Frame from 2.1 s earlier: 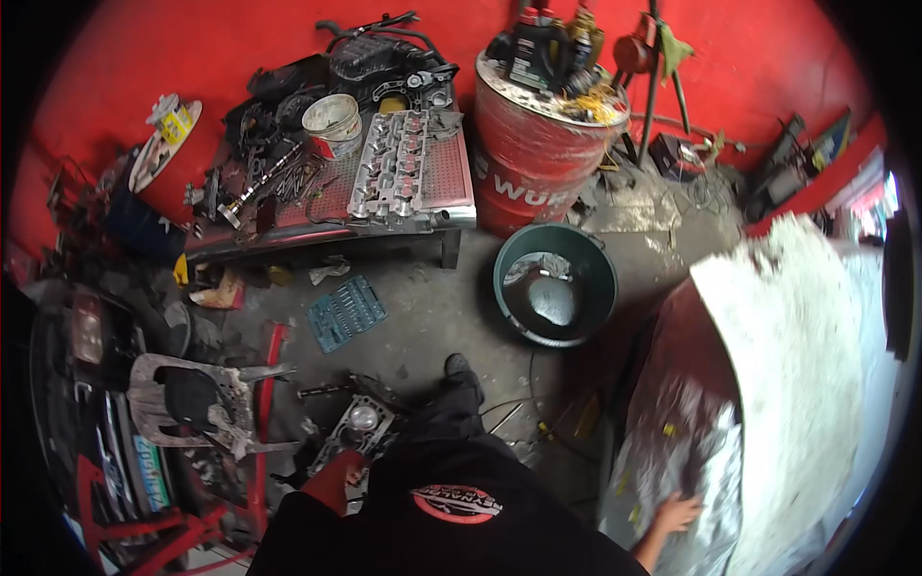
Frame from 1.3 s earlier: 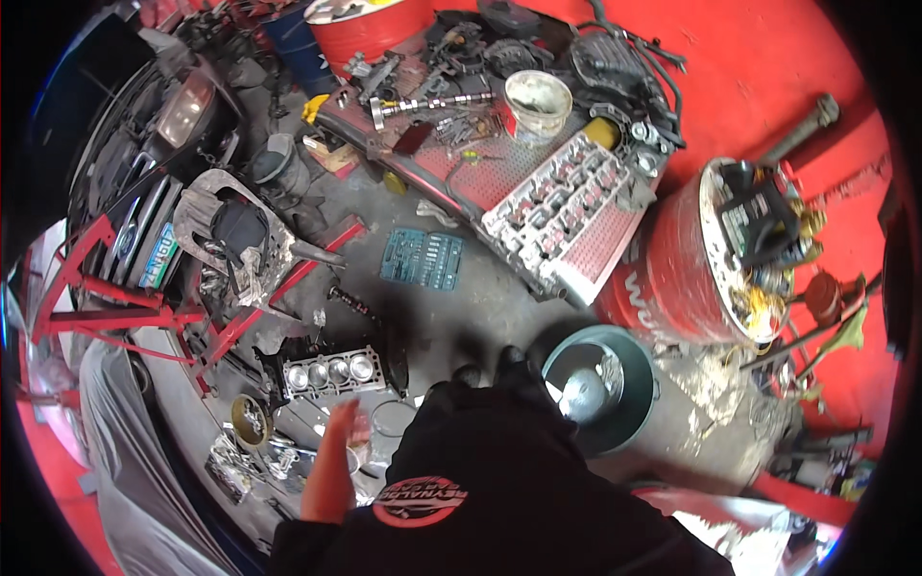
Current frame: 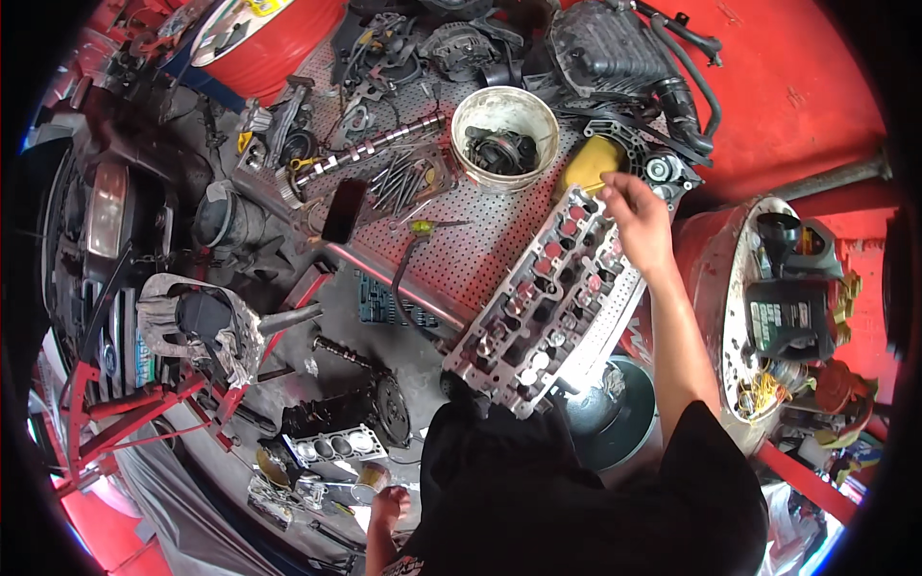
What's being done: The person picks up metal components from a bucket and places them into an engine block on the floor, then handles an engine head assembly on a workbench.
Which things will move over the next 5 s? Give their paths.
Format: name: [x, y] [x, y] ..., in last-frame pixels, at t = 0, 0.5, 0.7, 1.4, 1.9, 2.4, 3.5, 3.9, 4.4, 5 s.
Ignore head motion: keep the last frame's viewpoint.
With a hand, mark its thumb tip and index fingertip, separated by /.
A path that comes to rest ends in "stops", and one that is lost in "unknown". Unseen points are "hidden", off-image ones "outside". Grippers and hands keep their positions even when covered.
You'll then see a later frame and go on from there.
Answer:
left hand: [399, 490]/[404, 490] [418, 511]/[422, 514] [424, 516]/[431, 518] [445, 527]/[448, 528] [447, 529]/[448, 527] [453, 528]/[459, 531] [452, 501]/[449, 496] [417, 529]/[424, 524] [410, 535]/[411, 530] [381, 556]/[390, 553]
right hand: [608, 190]/[607, 178] [487, 147]/[477, 147] [504, 146]/[503, 149] [502, 152]/[500, 151] [502, 155]/[492, 151] [507, 185]/[506, 185] [481, 341]/[475, 334] [435, 531]/[429, 521] [421, 532]/[417, 524] [433, 547]/[432, 540]

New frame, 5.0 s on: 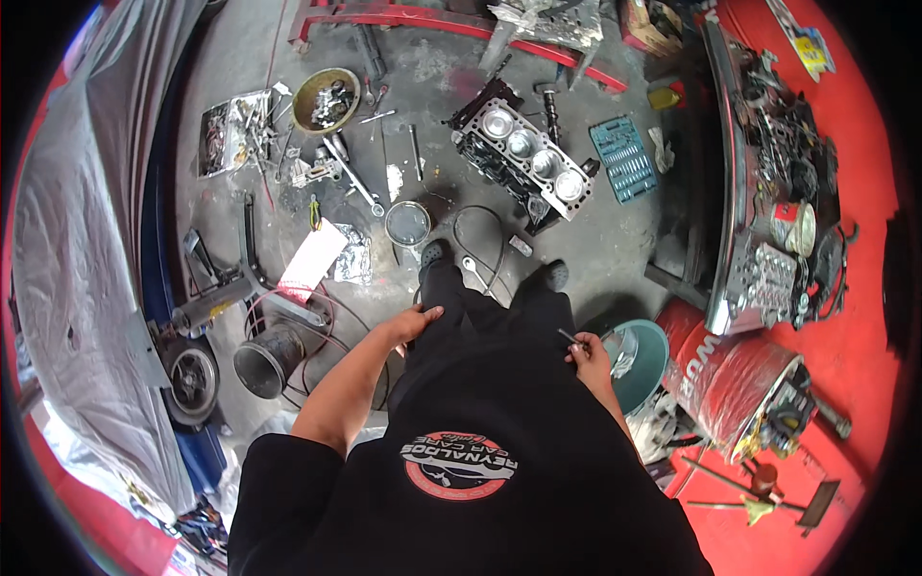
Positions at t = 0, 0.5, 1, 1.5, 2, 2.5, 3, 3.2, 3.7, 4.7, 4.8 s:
long metal bolt: [569, 337] [567, 354] [559, 321] [534, 244] stops
left hand: [443, 306]/[426, 312] [456, 312]/[438, 299] [461, 324]/[447, 289] [447, 304]/[442, 269] [444, 308]/[440, 272] [444, 308]/[443, 273] [444, 309]/[441, 274] stops
right hand: [572, 346]/[573, 337] [567, 363]/[569, 357] [559, 329]/[561, 325] [538, 251]/[541, 251] [532, 244]/[535, 245] [536, 237]/[528, 246] [538, 238]/[534, 237] [536, 241]/[532, 240] [542, 236]/[534, 245] [535, 242]/[534, 241] [537, 243]/[535, 242]

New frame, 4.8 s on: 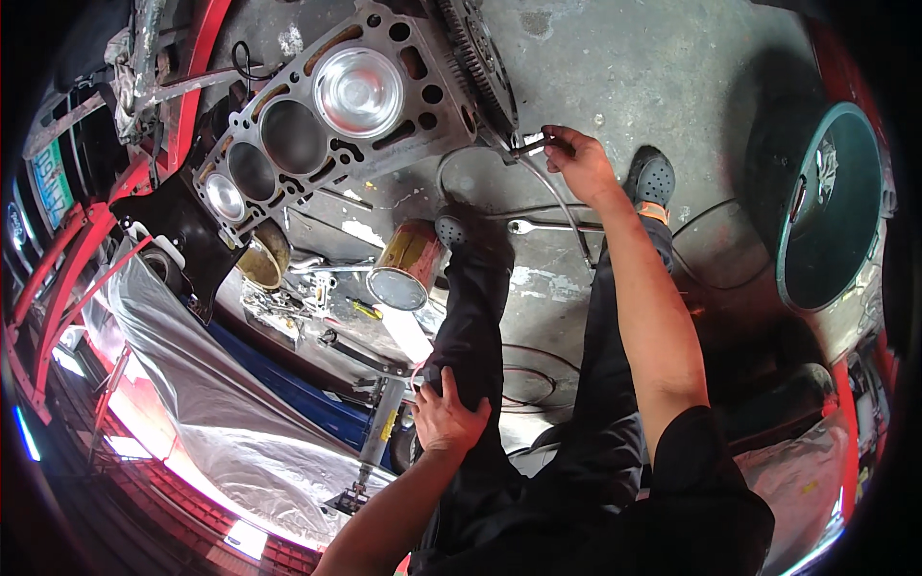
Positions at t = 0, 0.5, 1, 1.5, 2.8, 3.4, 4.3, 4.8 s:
long metal bolt: [533, 145] [538, 146] [555, 143] [565, 140] [586, 127] [602, 108] [587, 131] [554, 143]
left hand: [484, 403]/[443, 369] [483, 403]/[444, 370] [485, 403]/[445, 372] [493, 404]/[454, 376] [501, 403]/[464, 382] [507, 403]/[473, 384] [477, 404]/[443, 380] [481, 400]/[442, 375]
right hand: [545, 144]/[545, 137] [555, 135]/[552, 135] [562, 133]/[563, 140] [575, 130]/[576, 131] [580, 112]/[582, 121] [603, 97]/[597, 110] [586, 119]/[587, 118] [558, 123]/[562, 151]

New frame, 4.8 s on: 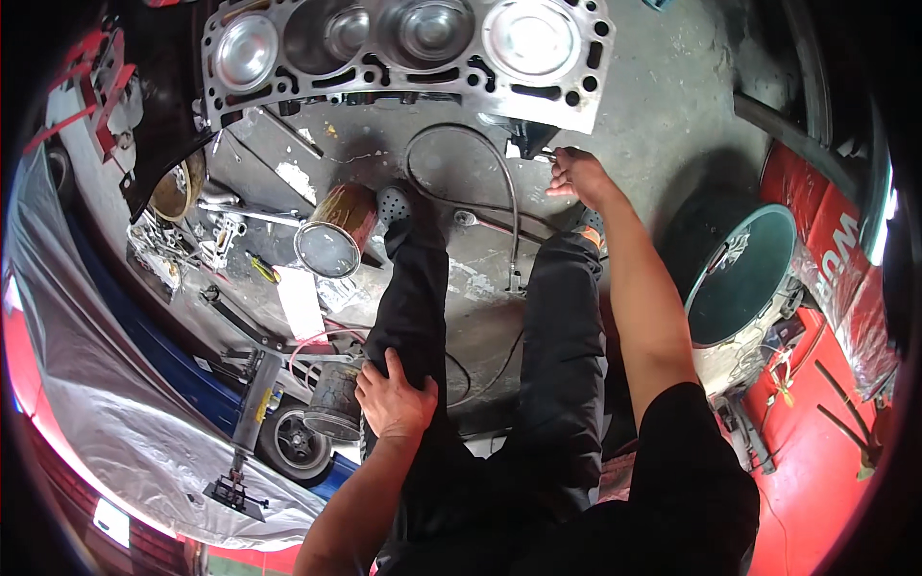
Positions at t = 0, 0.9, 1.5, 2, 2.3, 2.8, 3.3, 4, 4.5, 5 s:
long metal bolt: [549, 154] [547, 156] [559, 155] [561, 154] [580, 157] hidden hidden hidden hidden hidden
left hand: [425, 381]/[384, 350] [435, 379]/[397, 354] [421, 369]/[384, 346] outside outside outside outside [319, 6]/outside [328, 11]/outside [333, 12]/outside
right hand: [560, 140]/[552, 164] [562, 140]/[556, 166] [570, 148]/[556, 164] [575, 145]/[561, 160] [580, 151]/[578, 169] [580, 161]/[581, 160] [575, 160]/[569, 160] [553, 151]/[547, 154] [554, 155]/[547, 152] [563, 153]/[555, 153]

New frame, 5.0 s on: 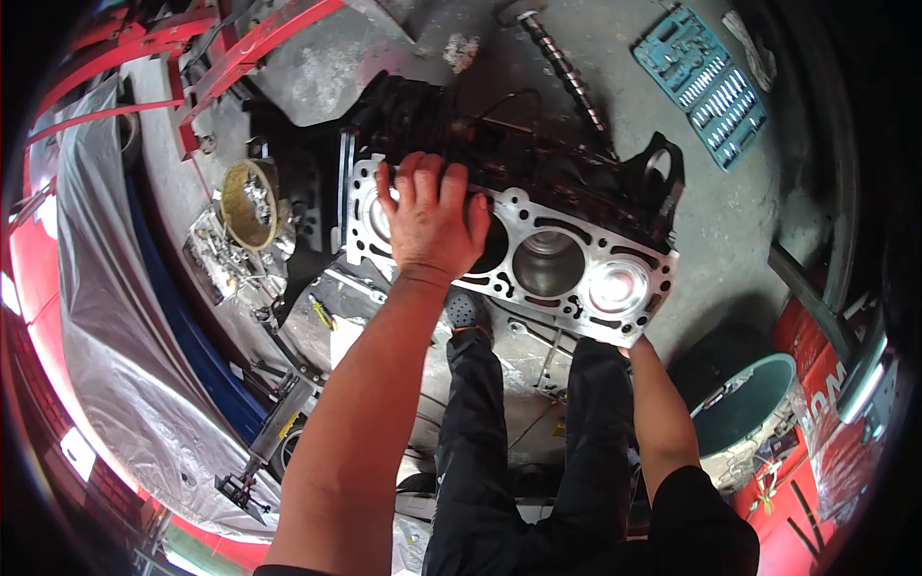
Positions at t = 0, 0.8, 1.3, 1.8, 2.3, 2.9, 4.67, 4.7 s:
right hand: [611, 304]/[604, 299] [611, 303]/[601, 298] [615, 304]/[600, 304] [617, 301]/[606, 302] [612, 304]/[601, 304] [608, 304]/[597, 307] [613, 297]/[596, 309] [612, 303]/[592, 316]

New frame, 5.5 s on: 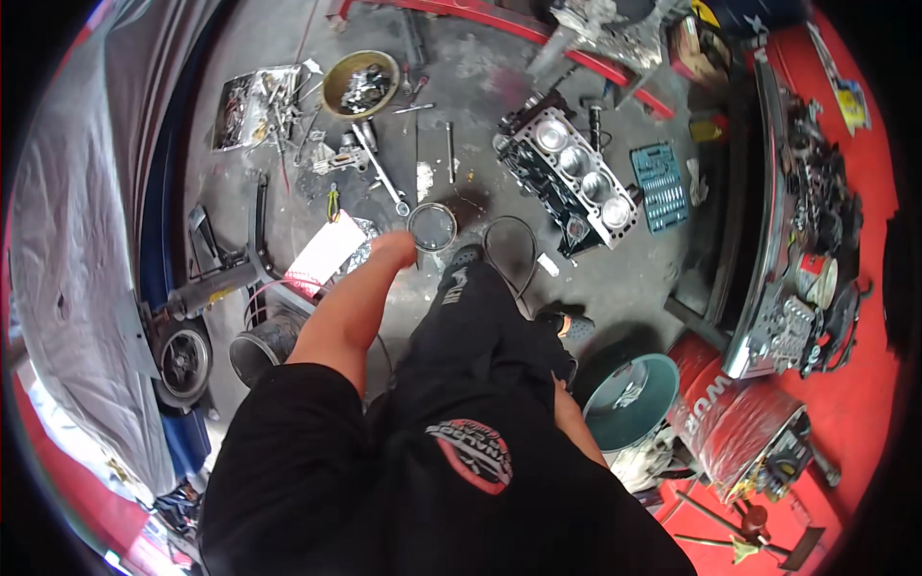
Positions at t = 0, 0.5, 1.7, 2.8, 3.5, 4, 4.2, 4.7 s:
yellow-green handled screwdriver: hidden hidden [806, 249] [806, 249] hidden hidden hidden [745, 259]
left hand: [410, 258]/[406, 254] [448, 290]/[454, 306] [634, 307]/[618, 297] [542, 290]/[539, 289] [667, 407]/[650, 411] [641, 411]/[626, 418] [635, 401]/[623, 404] [642, 474]/[622, 453]
right hand: [537, 378]/[534, 368] [591, 422]/[581, 414] unknown

